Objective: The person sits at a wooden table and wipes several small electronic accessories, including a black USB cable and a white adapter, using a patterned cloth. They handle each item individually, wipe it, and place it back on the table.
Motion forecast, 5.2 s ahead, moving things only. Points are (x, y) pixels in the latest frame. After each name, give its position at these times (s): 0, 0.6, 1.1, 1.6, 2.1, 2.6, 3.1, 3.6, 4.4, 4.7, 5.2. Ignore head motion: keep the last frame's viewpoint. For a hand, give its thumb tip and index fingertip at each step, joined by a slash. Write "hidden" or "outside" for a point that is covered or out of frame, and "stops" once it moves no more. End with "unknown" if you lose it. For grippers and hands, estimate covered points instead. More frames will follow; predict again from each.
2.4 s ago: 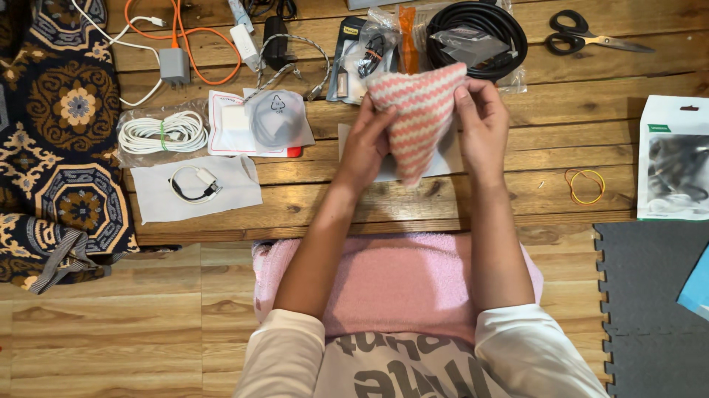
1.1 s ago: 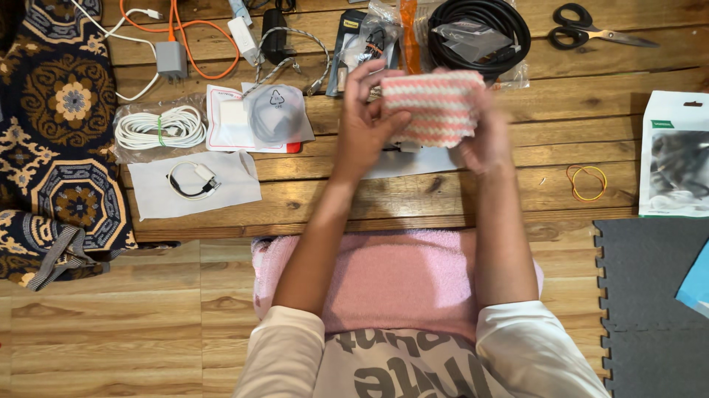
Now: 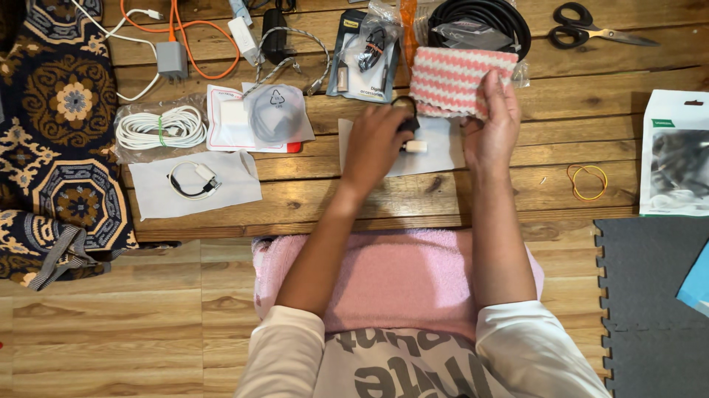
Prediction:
pink and white striped cloth: (460, 82) (479, 73) (416, 96) (444, 100) (435, 103) (460, 92) (438, 109) (457, 91) (429, 130) (417, 131) (415, 129)
short black USB adapter cable: (407, 119) (396, 95) (399, 108) (424, 113) (415, 119) (409, 102) (407, 108) (394, 99) (411, 110) (398, 99) (386, 96)
short white USB adapter cable: (414, 145) (422, 98) hidden hidden hidden hidden hidden (410, 96) stops
left hand: (411, 136)/(408, 113) (397, 100)/(399, 69) (406, 113)/(399, 79) (419, 118)/(403, 63) (411, 120)/(406, 65) (402, 106)/(405, 95) (411, 115)/(403, 102) (387, 93)/(387, 86) (418, 121)/(417, 102) (401, 99)/(403, 94) (364, 86)/(373, 85)
right hand: (496, 75)/(488, 71) (497, 77)/(492, 69) (437, 106)/(419, 84) (449, 92)/(447, 85) (425, 106)/(428, 96) (480, 82)/(471, 75) (424, 106)/(426, 97) (488, 76)/(473, 84) (421, 122)/(418, 111) (413, 126)/(410, 118) (414, 125)/(412, 117)

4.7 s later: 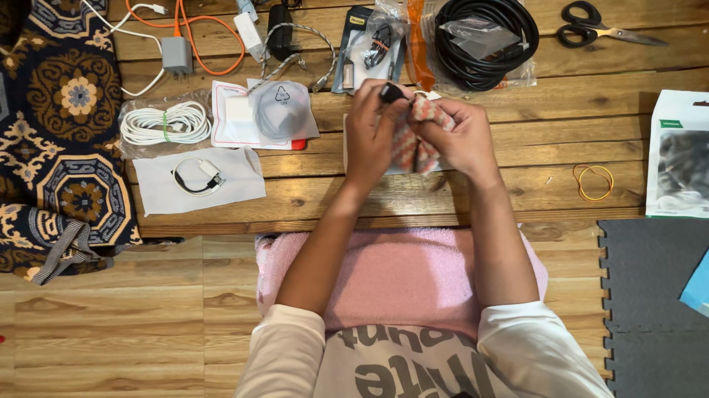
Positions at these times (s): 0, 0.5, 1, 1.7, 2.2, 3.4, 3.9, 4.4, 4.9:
pink and white striped cloth: (421, 130) (420, 128) (446, 109) (468, 88) (448, 107) (473, 88) (449, 95) (438, 91) (482, 88)
short black USB adapter cable: (403, 98) (391, 95) (411, 108) (407, 103) (432, 111) (403, 92) (417, 130) (422, 98) (398, 124)
left hand: (406, 98)/(408, 94) (368, 85)/(377, 84) (412, 129)/(408, 103) (400, 98)/(402, 104) (421, 111)/(419, 108) (404, 98)/(407, 101) (438, 120)/(436, 117) (419, 109)/(418, 112) (418, 109)/(421, 108)
right hand: (417, 125)/(415, 117) (419, 125)/(417, 117) (453, 113)/(441, 93) (489, 79)/(477, 79) (451, 93)/(452, 86) (513, 77)/(491, 74) (462, 88)/(455, 89) (468, 84)/(454, 76) (519, 81)/(500, 73)

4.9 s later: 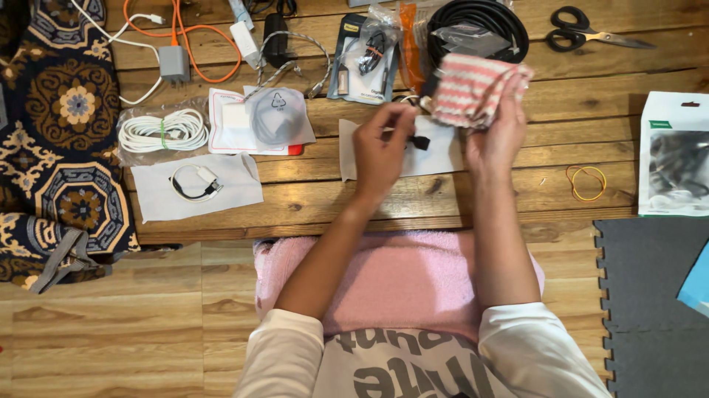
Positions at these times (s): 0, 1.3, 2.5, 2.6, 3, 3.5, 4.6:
pink and white striped cloth: (476, 91) (414, 140) (433, 134) (443, 118) (424, 111) (455, 104) (492, 94)
short black USB adapter cable: (394, 128) (393, 112) (355, 105) (333, 99) (372, 102) (420, 121) (396, 192)
left hand: (413, 113)/(416, 112) (379, 99)/(383, 95) (336, 93)/(343, 90) (309, 88)/(321, 87) (355, 96)/(365, 96) (400, 110)/(404, 123) (412, 162)/(398, 164)
right hand: (513, 83)/(494, 76) (408, 132)/(406, 127) (434, 109)/(427, 105) (457, 93)/(445, 95) (431, 100)/(426, 90) (459, 92)/(469, 81) (515, 73)/(514, 66)

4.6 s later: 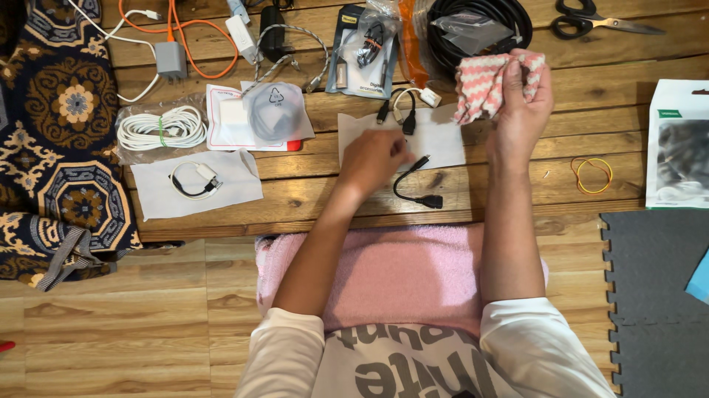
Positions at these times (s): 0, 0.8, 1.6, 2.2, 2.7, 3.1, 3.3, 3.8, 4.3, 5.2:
pink and white striped cloth: (493, 84) (483, 80) (432, 97) (478, 74) (433, 106) (434, 114) (435, 117) (436, 126) (432, 110) (460, 85)
short black USB adapter cable: (403, 93) (406, 100) (405, 95) (416, 71) (410, 103) (423, 105) (426, 106) (416, 96) (442, 120) (387, 92)
left hand: (412, 156)/(398, 158) (406, 116)/(398, 107) (388, 94)/(391, 87) (371, 93)/(382, 83) (407, 103)/(408, 95) (393, 96)/(394, 92) (389, 94)/(391, 91) (367, 90)/(372, 90) (397, 105)/(409, 83) (371, 87)/(381, 100)
right hand: (517, 62)/(516, 54) (516, 62)/(504, 53) (425, 95)/(427, 80) (502, 68)/(499, 50) (428, 106)/(424, 88) (427, 105)/(432, 95) (433, 106)/(435, 97) (443, 98)/(434, 98) (442, 85)/(429, 86) (477, 70)/(487, 58)

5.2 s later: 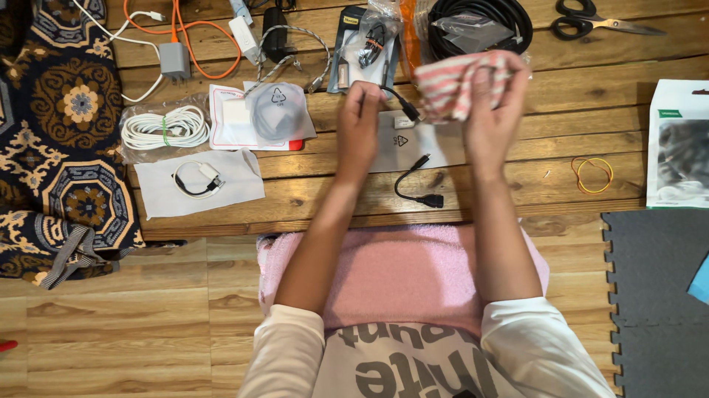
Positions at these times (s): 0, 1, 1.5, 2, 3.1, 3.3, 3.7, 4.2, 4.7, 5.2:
pink and white striped cloth: (463, 84) (467, 92) (424, 103) (421, 126) (484, 85) (484, 85) (483, 84) (458, 84) (438, 101) (457, 88)
short black USB adapter cable: (390, 92) (386, 98) (376, 81) (383, 102) (411, 95) (411, 96) (409, 94) (411, 102) (418, 109) (423, 83)
left hand: (374, 87)/(384, 100) (378, 94)/(389, 100) (368, 94)/(380, 96) (393, 95)/(397, 84) (382, 97)/(394, 84) (382, 98)/(393, 84) (383, 94)/(389, 81) (388, 92)/(393, 83) (398, 97)/(401, 88) (382, 92)/(386, 93)
right hand: (479, 70)/(490, 57) (487, 65)/(497, 56) (419, 103)/(434, 81) (411, 121)/(413, 109) (505, 65)/(520, 54) (504, 66)/(519, 54) (505, 67)/(518, 55) (470, 83)/(477, 66) (439, 90)/(459, 73) (488, 74)/(482, 64)

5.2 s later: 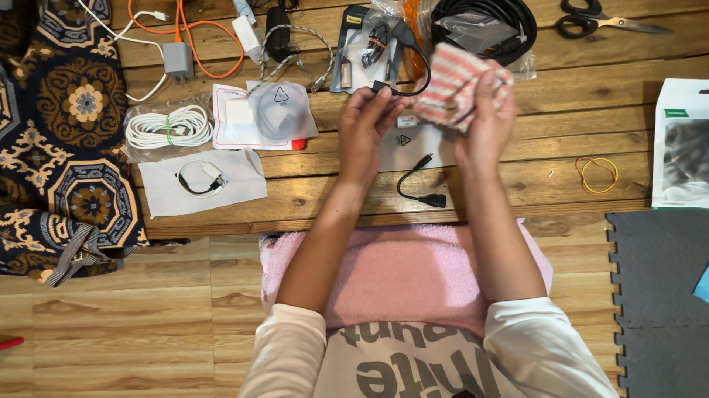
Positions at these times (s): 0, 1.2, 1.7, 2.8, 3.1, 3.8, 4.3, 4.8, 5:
pink and white striped cloth: (460, 86) (437, 99) (451, 95) (433, 104) (478, 87) (472, 81) (425, 102) (443, 92) (468, 82)
short black USB adapter cable: (425, 82) (447, 87) (444, 87) (409, 109) (377, 105) (376, 101) (410, 105) (423, 104) (389, 95)
left hand: (384, 91)/(387, 92) (410, 105)/(408, 89) (405, 99)/(400, 87) (416, 112)/(414, 98) (397, 95)/(399, 88) (358, 84)/(359, 74) (385, 99)/(386, 95) (381, 98)/(375, 87) (377, 97)/(370, 90)
right hand: (491, 72)/(485, 62) (447, 84)/(465, 74) (464, 78)/(486, 67) (421, 111)/(441, 98) (487, 74)/(506, 69) (502, 76)/(500, 63) (424, 99)/(439, 81) (477, 80)/(469, 64) (508, 75)/(495, 59)

